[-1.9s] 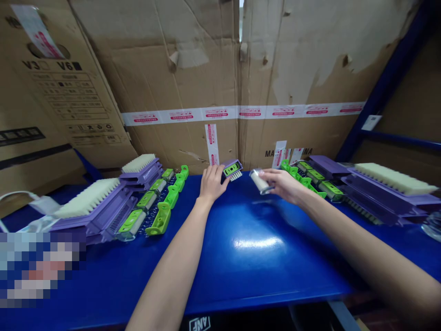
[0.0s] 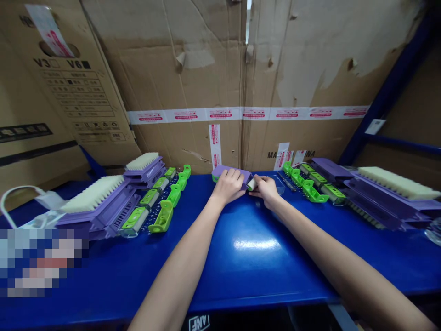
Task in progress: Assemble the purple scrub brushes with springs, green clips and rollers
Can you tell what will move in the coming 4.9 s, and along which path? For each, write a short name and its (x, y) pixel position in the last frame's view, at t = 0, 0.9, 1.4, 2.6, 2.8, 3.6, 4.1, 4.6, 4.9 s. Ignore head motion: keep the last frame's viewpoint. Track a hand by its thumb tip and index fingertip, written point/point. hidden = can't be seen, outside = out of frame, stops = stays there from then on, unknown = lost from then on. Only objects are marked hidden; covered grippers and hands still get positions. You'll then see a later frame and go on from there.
purple scrub brush: (231, 177) (229, 178) (225, 180) (224, 181) (228, 180) (228, 175) (226, 174) (219, 175) (220, 174)
white roller: (252, 185) (253, 178) (249, 180) (246, 181) (250, 180) (249, 179) (246, 176) (238, 171) (240, 171)
clear plastic cap: (278, 185) (278, 185) (278, 185) (278, 185) (278, 185) (278, 185) (268, 184) (260, 183) (256, 183)
left hand: (243, 187)/(241, 179) (245, 190)/(241, 179) (243, 193)/(240, 168) (243, 190)/(239, 169) (238, 189)/(242, 170) (239, 186)/(242, 171) (234, 183)/(239, 168) (229, 182)/(230, 163) (230, 182)/(233, 163)
right hand: (255, 175)/(254, 179) (244, 177)/(249, 174) (244, 178)/(245, 171) (245, 180)/(246, 167) (247, 179)/(249, 165) (252, 172)/(244, 176) (261, 166)/(254, 170) (265, 180)/(273, 173) (257, 189)/(257, 171)

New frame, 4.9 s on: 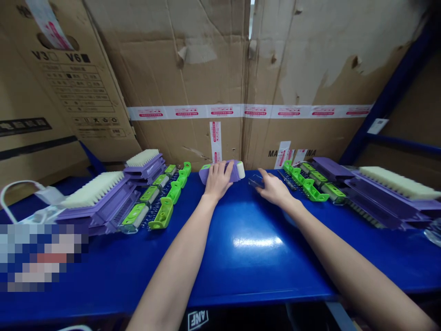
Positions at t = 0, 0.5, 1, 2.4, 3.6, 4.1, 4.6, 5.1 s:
purple scrub brush: (220, 172) (227, 174) (228, 176) (231, 180) (238, 180) (238, 175) (235, 177) (235, 179)
white roller: (240, 169) (248, 175) (249, 178) (253, 178) (257, 182) (256, 178) hidden hidden
left hand: (231, 180)/(234, 161) (236, 184)/(242, 166) (236, 187)/(245, 169) (242, 190)/(246, 171) (248, 192)/(240, 168) (227, 167)/(222, 165) (227, 172)/(222, 166) (230, 179)/(225, 166)
right hand: (257, 187)/(258, 169) (250, 180)/(256, 160) (249, 179)/(255, 161) (244, 182)/(249, 163) (248, 179)/(252, 172) (247, 185)/(249, 166) (248, 186)/(247, 170) (252, 189)/(248, 172)

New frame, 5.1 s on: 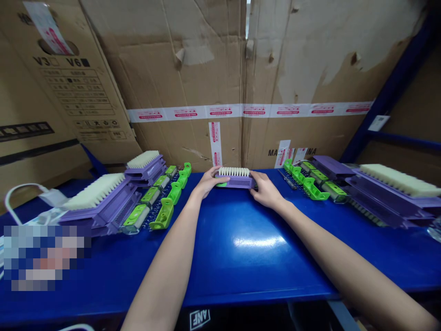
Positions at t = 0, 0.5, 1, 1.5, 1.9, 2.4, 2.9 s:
purple scrub brush: (235, 179) (235, 179) (237, 180) (237, 179) (237, 173) (245, 170) hidden
white roller: hidden hidden hidden hidden (256, 175) (268, 170) hidden
clear plastic cap: hidden hidden hidden hidden (257, 175) (269, 170) hidden
left hand: (230, 179)/(225, 166) (231, 182)/(225, 167) (232, 184)/(225, 167) (234, 179)/(225, 167) (228, 168)/(219, 168) (234, 163)/(228, 166) (231, 164)/(229, 165)
right hand: (252, 188)/(247, 172) (253, 189)/(248, 171) (250, 190)/(249, 168) (249, 187)/(252, 164) (247, 175)/(263, 166) (247, 176)/(257, 164) unknown

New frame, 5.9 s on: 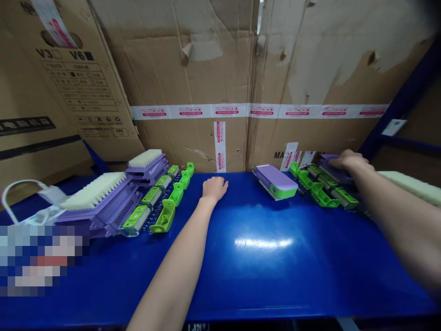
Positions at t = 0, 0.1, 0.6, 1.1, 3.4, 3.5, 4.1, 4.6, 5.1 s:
purple scrub brush: (276, 181) (276, 181) (276, 181) (276, 181) hidden hidden hidden (344, 174) (344, 174)
purple scrub brush: (336, 165) (336, 163) (301, 147) (237, 178) (243, 180) (243, 180) (243, 180) (243, 180) (241, 178)
left hand: (227, 182)/(222, 186) (227, 182)/(222, 186) (227, 182)/(222, 186) (219, 173)/(218, 180) (222, 175)/(220, 183) (222, 176)/(220, 183) stops
right hand: (326, 159)/(344, 157) (325, 156)/(344, 154) (289, 142)/(305, 136) (227, 178)/(238, 169) unknown

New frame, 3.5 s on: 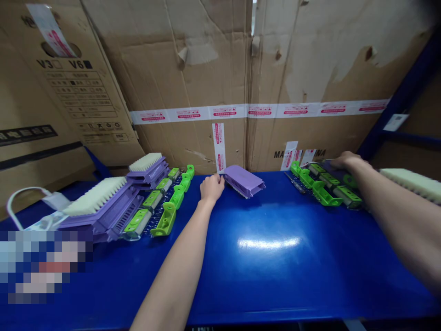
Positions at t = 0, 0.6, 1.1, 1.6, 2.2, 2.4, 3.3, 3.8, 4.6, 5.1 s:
left hand: (222, 177)/(220, 185) (222, 178)/(220, 185) (223, 178)/(220, 185) (225, 177)/(222, 185) (227, 178)/(224, 181) (220, 178)/(224, 177) (228, 171)/(229, 173) (253, 189)/(247, 175) (240, 180)/(237, 172) (239, 179)/(236, 172)

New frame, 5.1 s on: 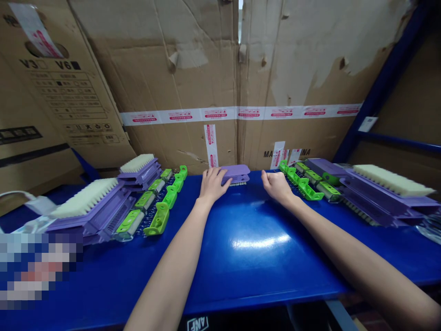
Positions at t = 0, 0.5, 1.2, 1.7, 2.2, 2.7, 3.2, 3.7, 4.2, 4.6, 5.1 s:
green plastic clip: (310, 190) (310, 190) (310, 190) (310, 190) (310, 190) (310, 190) (309, 190) (279, 173) (257, 181) (259, 182) (252, 182)
left hand: (230, 178)/(228, 171) (230, 178)/(227, 171) (230, 178)/(227, 171) (230, 178)/(227, 171) (230, 178)/(227, 171) (230, 178)/(228, 171) (230, 178)/(227, 171) (233, 180)/(227, 172) (237, 183)/(226, 171) (237, 184)/(229, 170) (240, 188)/(235, 172)
right hand: (261, 171)/(264, 188) (275, 172)/(277, 176) (276, 173)/(277, 176) (284, 167)/(287, 171) (301, 172)/(305, 173) (299, 181)/(304, 176) (301, 183)/(306, 176) (286, 164)/(282, 166) (260, 179)/(262, 179) (259, 180)/(258, 173) (254, 178)/(253, 175)

